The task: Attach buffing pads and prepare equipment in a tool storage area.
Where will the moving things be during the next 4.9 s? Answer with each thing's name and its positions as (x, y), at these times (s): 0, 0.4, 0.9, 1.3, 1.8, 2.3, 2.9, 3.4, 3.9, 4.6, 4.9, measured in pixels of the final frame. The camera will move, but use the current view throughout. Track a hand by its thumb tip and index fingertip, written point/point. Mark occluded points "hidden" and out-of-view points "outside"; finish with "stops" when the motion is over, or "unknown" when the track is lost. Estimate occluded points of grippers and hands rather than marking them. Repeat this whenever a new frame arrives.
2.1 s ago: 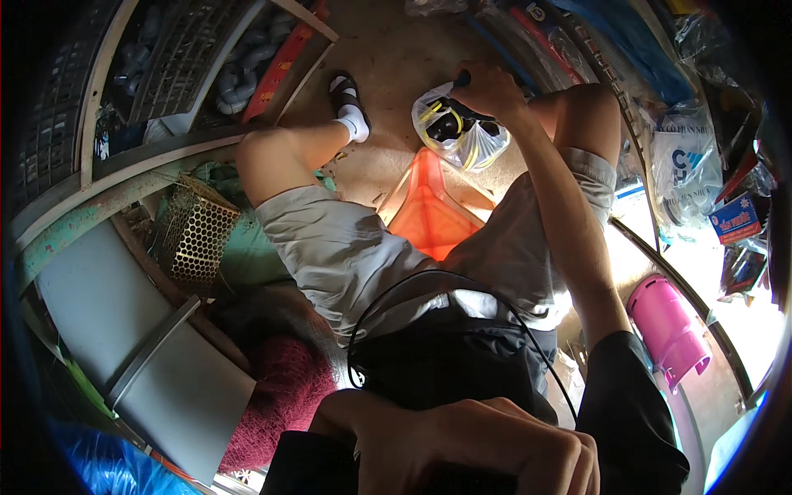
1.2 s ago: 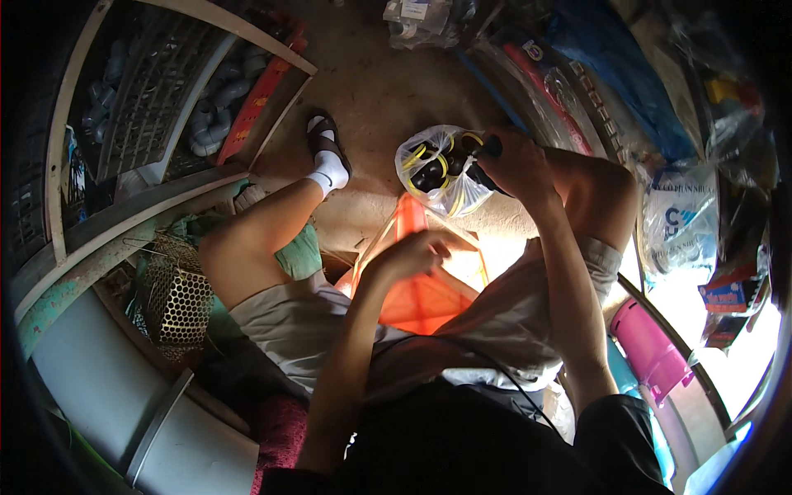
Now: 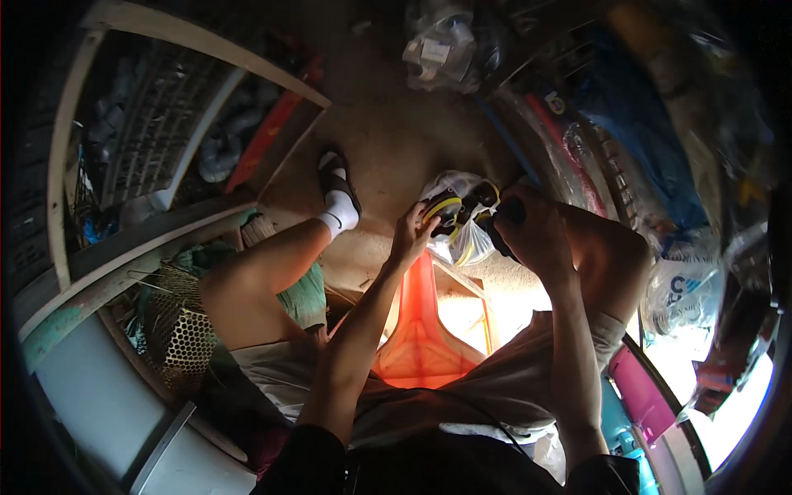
blue cloth with yellow-green trim: (504, 225) (498, 196) (465, 324) (453, 278) (456, 294) (459, 282) (450, 255) (442, 274) (464, 263) (429, 290) (456, 254)
round black buffing pad with yellow rim: (442, 212) (398, 257) (434, 265) (422, 284) (420, 264) (407, 268) (418, 262) (423, 254) (404, 264) (415, 245) (431, 280)
left hand: (438, 217)/(433, 204) (366, 252)/(395, 207) (394, 223)/(451, 222) (397, 252)/(421, 236) (377, 226)/(428, 219) (373, 232)/(420, 223) (384, 224)/(414, 217) (395, 220)/(431, 219) (366, 227)/(411, 221) (401, 205)/(424, 207) (402, 230)/(427, 226)
right hand: (503, 218)/(506, 200) (507, 178)/(499, 161) (464, 321)/(485, 301) (458, 268)/(473, 247) (448, 286)/(476, 267) (450, 275)/(475, 258) (449, 244)/(468, 226) (426, 290)/(435, 265) (436, 264)/(461, 248) (425, 285)/(435, 263) (452, 240)/(470, 218)

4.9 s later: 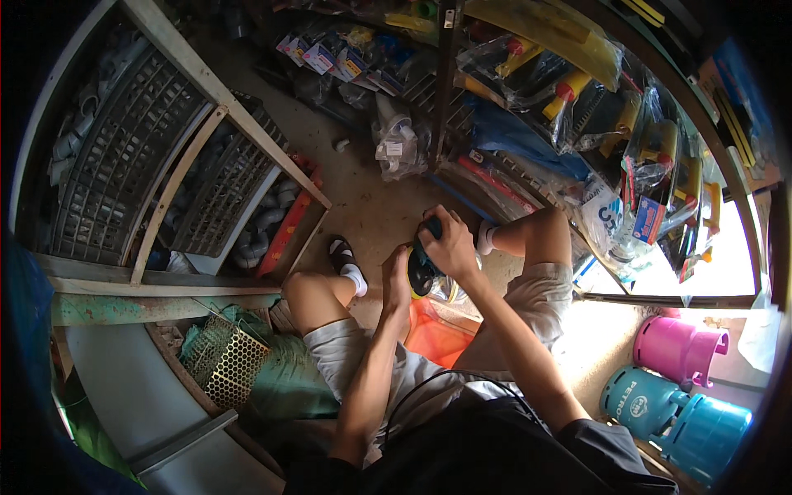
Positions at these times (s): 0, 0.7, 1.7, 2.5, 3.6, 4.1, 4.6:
blue cloth with yellow-green trim: (428, 243) (415, 242) (462, 257) (430, 265) (433, 247) (438, 235) (442, 252)
round black buffing pad with yellow rim: (421, 272) (404, 258) (425, 263) (412, 269) (417, 262) (424, 264) (426, 262)
left hand: (395, 246)/(411, 246) (389, 254)/(410, 246) (387, 243)/(410, 245) (392, 245)/(417, 240) (401, 245)/(416, 237) (401, 247)/(415, 234) (410, 245)/(419, 231)
right hand: (423, 234)/(429, 219) (408, 259)/(413, 239) (464, 234)/(462, 229) (420, 286)/(422, 267) (422, 252)/(428, 233) (425, 249)/(431, 231) (433, 253)/(441, 235)

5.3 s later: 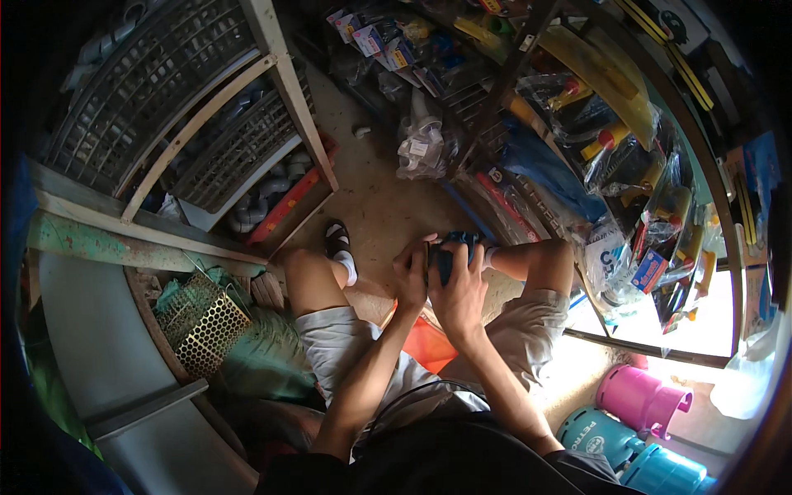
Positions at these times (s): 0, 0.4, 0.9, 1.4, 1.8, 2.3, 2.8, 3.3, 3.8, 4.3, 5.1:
blue cloth with yellow-green trim: (452, 255) (437, 247) (434, 254) (418, 246) (428, 270) (469, 256) (480, 267) (513, 250) (421, 280) (414, 288) (434, 302)
round black buffing pad with yellow rim: (433, 265) (419, 261) (403, 267) (403, 259) (395, 258) (436, 265) (425, 263) (424, 261) hidden hidden hidden
left hand: (418, 249)/(430, 238) (403, 242)/(430, 233) (377, 247)/(408, 235) (385, 252)/(401, 234) (366, 245)/(395, 228) (414, 239)/(442, 239) (412, 230)/(439, 234) (407, 234)/(427, 234) (423, 247)/(447, 231) (407, 247)/(438, 242) (428, 247)/(441, 240)
right hand: (438, 255)/(452, 239) (423, 263)/(433, 243) (427, 251)/(439, 235) (403, 264)/(412, 247) (436, 254)/(443, 247) (480, 247)/(485, 236) (520, 258)/(509, 262) (550, 238)/(524, 237) (442, 262)/(461, 240) (435, 300)/(417, 270) (435, 258)/(442, 258)

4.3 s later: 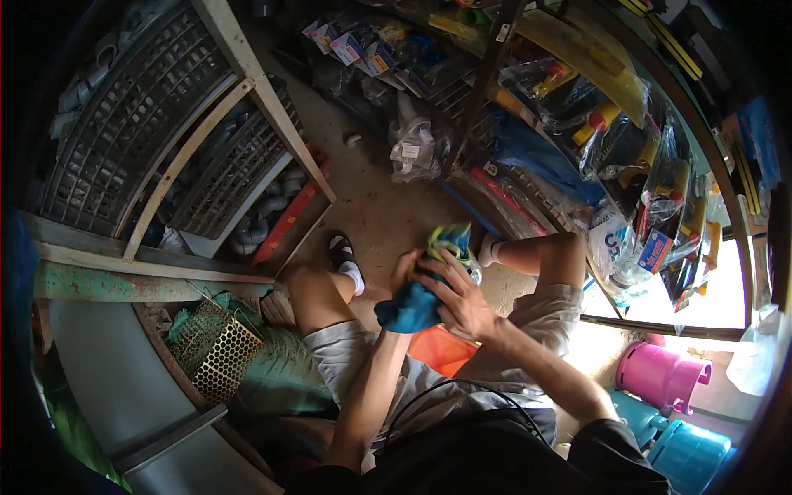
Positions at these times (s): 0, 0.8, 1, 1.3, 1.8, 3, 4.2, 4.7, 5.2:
blue cloth with yellow-green trim: (418, 295) (440, 306) (444, 262) (424, 297) (455, 303) (400, 284) (428, 278) (422, 276) (448, 274)
round black buffing pad with yellow rim: hidden hidden hidden hidden (418, 263) (714, 114) hidden hidden hidden
left hand: (408, 254)/(438, 246) (429, 251)/(442, 243) (425, 262)/(441, 263) (425, 256)/(430, 241) (402, 251)/(415, 234) (716, 151)/(721, 99) (412, 284)/(417, 274) (394, 265)/(397, 270) (422, 285)/(420, 272)
right hand: (441, 304)/(420, 276) (436, 262)/(444, 261) (422, 306)/(430, 301) (437, 246)/(439, 243) (461, 278)/(437, 282) (380, 289)/(379, 276) (437, 245)/(429, 242) (439, 256)/(437, 242) (448, 237)/(436, 249)

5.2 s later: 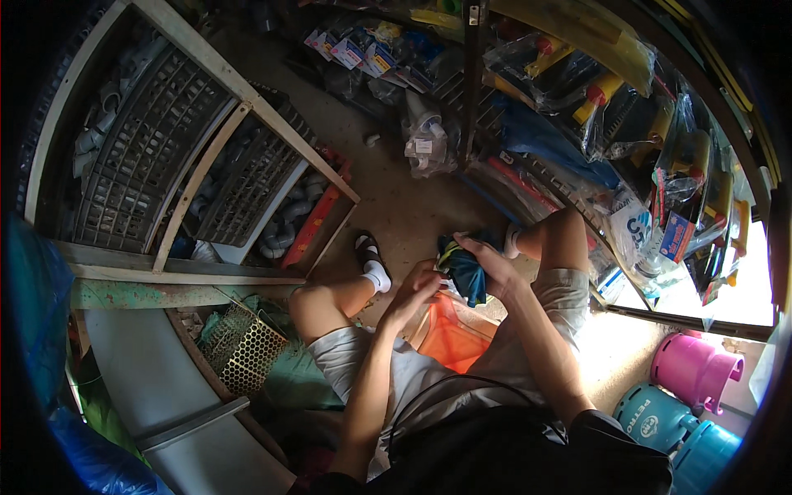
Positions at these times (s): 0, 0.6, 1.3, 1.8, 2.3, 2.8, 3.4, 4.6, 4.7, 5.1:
blue cloth with yellow-green trim: (463, 269) (435, 269) (420, 250) (432, 265) (414, 253) (427, 258) (409, 276) (419, 303) (423, 308) (426, 284)
left hand: (438, 280)/(436, 268) (402, 260)/(397, 257) (385, 258)/(379, 254) (384, 266)/(369, 270) (371, 255)/(369, 266) (420, 268)/(415, 251) (365, 274)/(369, 260) (406, 305)/(400, 301) (412, 323)/(404, 308) (386, 291)/(390, 282)
right hand: (458, 232)/(448, 244) (449, 258)/(450, 252) (459, 234)/(473, 231) (483, 226)/(504, 228) (471, 229)/(468, 233) (441, 277)/(422, 248) (443, 260)/(446, 261) (453, 311)/(441, 295) (454, 305)/(444, 293) (454, 261)/(440, 249)

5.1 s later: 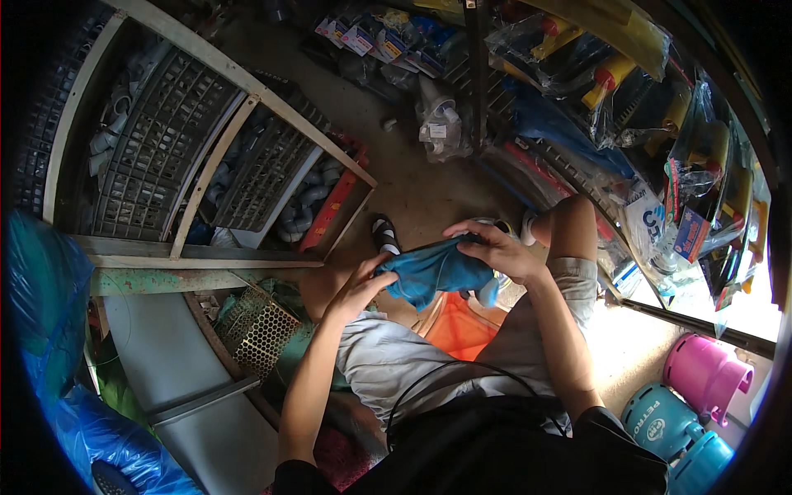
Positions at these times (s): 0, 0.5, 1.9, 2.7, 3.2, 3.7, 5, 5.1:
blue cloth with yellow-green trim: (433, 270) (424, 262) (427, 276) (434, 268) (410, 282) (442, 266) (497, 238) (514, 232)
left hand: (394, 276)/(399, 267) (375, 253)/(380, 243) (393, 261)/(404, 256) (389, 275)/(395, 264) (371, 273)/(394, 268) (412, 289)/(408, 261) (443, 242)/(443, 234) (455, 258)/(458, 250)
right hand: (461, 248)/(448, 235) (458, 273)/(444, 249) (456, 296)/(441, 258) (454, 242)/(445, 243) (444, 259)/(437, 257) (447, 246)/(429, 226) (504, 215)/(493, 225) (524, 213)/(509, 216)

